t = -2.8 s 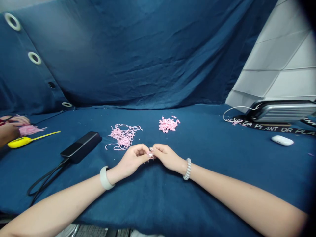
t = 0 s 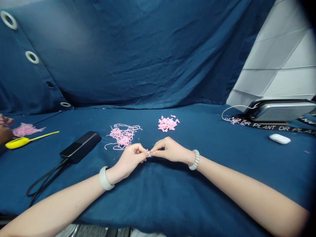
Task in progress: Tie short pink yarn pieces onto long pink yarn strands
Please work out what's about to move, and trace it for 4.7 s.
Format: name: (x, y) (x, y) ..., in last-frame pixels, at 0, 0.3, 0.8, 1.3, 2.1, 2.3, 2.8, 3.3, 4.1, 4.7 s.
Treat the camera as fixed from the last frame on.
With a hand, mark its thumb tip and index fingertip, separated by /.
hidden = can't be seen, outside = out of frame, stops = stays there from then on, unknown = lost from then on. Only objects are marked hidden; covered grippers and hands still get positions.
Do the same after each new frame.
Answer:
small knotted pink yarn bundle: (149, 153) (148, 152) (150, 152) (150, 150) (149, 152) (148, 150) (148, 147) (148, 147) (149, 146) (150, 151)
left hand: (150, 153)/(146, 156) (151, 152)/(147, 156) (147, 149)/(145, 149) (146, 147)/(142, 144) (148, 152)/(144, 150) (145, 151)/(142, 150) (145, 148)/(147, 146) (145, 145)/(145, 150) (149, 147)/(148, 151) (150, 149)/(150, 155)
right hand: (151, 154)/(149, 156) (150, 154)/(149, 156) (153, 152)/(148, 150) (152, 151)/(150, 153) (150, 151)/(146, 153) (149, 152)/(146, 153) (152, 149)/(149, 152) (153, 146)/(154, 154) (154, 144)/(150, 146) (150, 151)/(147, 152)

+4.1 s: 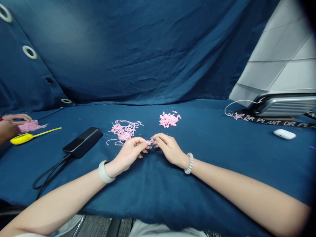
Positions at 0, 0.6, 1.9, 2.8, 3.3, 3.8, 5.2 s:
left hand: (150, 143)/(150, 147) (151, 145)/(151, 150) (147, 142)/(150, 146) (145, 140)/(147, 141) (129, 125)/(138, 129) (124, 119)/(128, 123) (140, 130)/(142, 131)
right hand: (155, 140)/(151, 142) (151, 146)/(149, 148) (171, 112)/(170, 107) (138, 123)/(139, 127) (140, 106)/(142, 110) (138, 125)/(138, 127) (126, 109)/(122, 106)

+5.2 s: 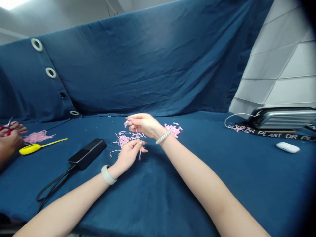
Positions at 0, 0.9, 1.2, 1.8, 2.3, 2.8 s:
pink yarn strand: (137, 135) (159, 155) (158, 156) (159, 155) (161, 149) (147, 161)
left hand: (143, 141)/(146, 142) (138, 149)/(148, 148) (144, 146)/(145, 141) (147, 147)/(145, 149) stops
right hand: (131, 121)/(128, 119) (168, 138)/(166, 131) (171, 136)/(170, 130) (176, 130)/(175, 133) (179, 113)/(180, 119) (151, 143)/(153, 147)

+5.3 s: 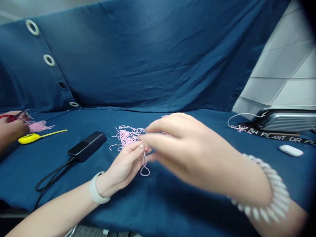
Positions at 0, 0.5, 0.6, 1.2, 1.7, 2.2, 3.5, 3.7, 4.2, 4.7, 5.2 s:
pink yarn strand: (145, 166) (140, 166) (142, 164) (158, 140) (160, 137) (152, 148) (147, 152) (147, 151) (149, 150) (147, 151) (148, 155)
left hand: (145, 144)/(148, 144) (148, 150)/(146, 136) (149, 150)/(147, 139) (153, 152)/(155, 153) (149, 147)/(146, 139) (155, 153)/(157, 157) (143, 139)/(147, 138) (147, 143)/(149, 142) (149, 145)/(148, 142) (150, 147)/(148, 138) (152, 149)/(149, 139)
right hand: (152, 157)/(143, 161) (145, 158)/(137, 155) (147, 154)/(144, 157) (170, 113)/(175, 124) (157, 133)/(163, 141) (151, 147)/(156, 149) (152, 142)/(154, 148) (154, 141)/(155, 147) (155, 139)/(157, 146) (152, 142)/(152, 147) (149, 146)/(149, 151)

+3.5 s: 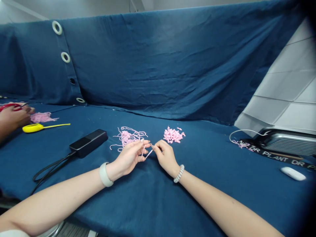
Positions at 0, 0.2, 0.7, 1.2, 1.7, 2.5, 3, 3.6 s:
pink yarn strand: (148, 155) (148, 154) (150, 153) (148, 155) (149, 158) (151, 156) (151, 157) (153, 161)
left hand: (146, 141)/(150, 141) (149, 146)/(151, 145) (150, 148)/(150, 146) (152, 150)/(149, 141) (154, 153)/(151, 143) (155, 154)/(154, 158) (155, 155)/(151, 159) (158, 160)/(153, 165)
right hand: (154, 145)/(154, 152) (156, 145)/(157, 152) (157, 143)/(158, 150) (154, 146)/(153, 151) (150, 149)/(150, 154) (152, 144)/(153, 154) (156, 142)/(150, 148) (154, 154)/(158, 159)

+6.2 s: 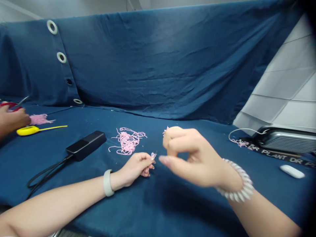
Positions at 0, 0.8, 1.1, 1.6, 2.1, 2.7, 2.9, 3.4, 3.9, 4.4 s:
pink yarn strand: (152, 160) (151, 157) (151, 156) (151, 152) (151, 156) (150, 152) (150, 155) (152, 160) (151, 156) (148, 154)
right hand: (161, 159)/(180, 172) (151, 151)/(152, 155) (151, 147)/(155, 155) (154, 144)/(157, 152) (152, 149)/(155, 157) (154, 147)/(155, 153) (154, 149)/(154, 155) (152, 147)/(154, 157) (150, 151)/(154, 158) (151, 155)/(152, 159)

